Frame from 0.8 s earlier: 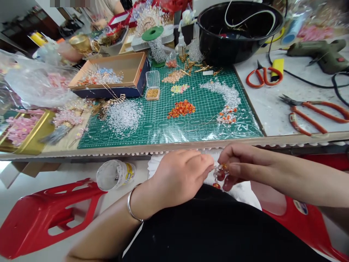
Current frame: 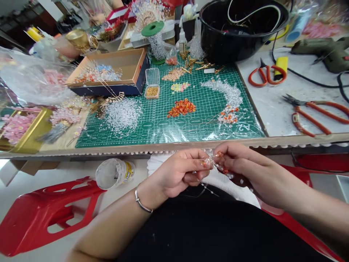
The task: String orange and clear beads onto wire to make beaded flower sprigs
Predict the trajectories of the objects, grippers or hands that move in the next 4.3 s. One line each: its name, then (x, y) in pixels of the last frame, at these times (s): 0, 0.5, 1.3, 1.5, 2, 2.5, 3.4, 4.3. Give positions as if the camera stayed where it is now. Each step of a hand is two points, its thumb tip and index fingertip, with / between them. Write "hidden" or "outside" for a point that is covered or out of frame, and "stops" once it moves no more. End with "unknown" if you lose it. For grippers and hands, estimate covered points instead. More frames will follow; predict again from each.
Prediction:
orange and clear beaded wire sprig: (215, 162) (223, 173) (228, 192) (227, 195) (171, 187) (152, 195) (204, 213) (202, 203)
left hand: (216, 164)/(207, 168) (224, 172)/(216, 173) (222, 185)/(219, 186) (226, 187)/(216, 182) (190, 159)/(206, 163) (218, 183)/(217, 172) (217, 178)/(222, 179) (213, 170)/(214, 170)
right hand: (218, 158)/(212, 163) (223, 168)/(222, 176) (221, 183)/(221, 192) (220, 186)/(219, 192) (229, 150)/(231, 154) (222, 177)/(230, 187) (220, 183)/(228, 197) (215, 165)/(222, 178)

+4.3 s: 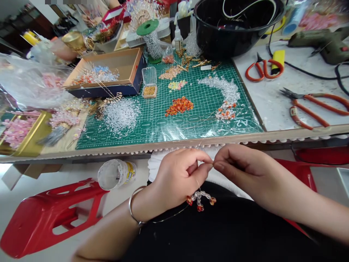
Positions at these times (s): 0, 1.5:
orange and clear beaded wire sprig: (200, 199) (214, 172)
right hand: (212, 161)/(220, 174) (214, 150)/(216, 155)

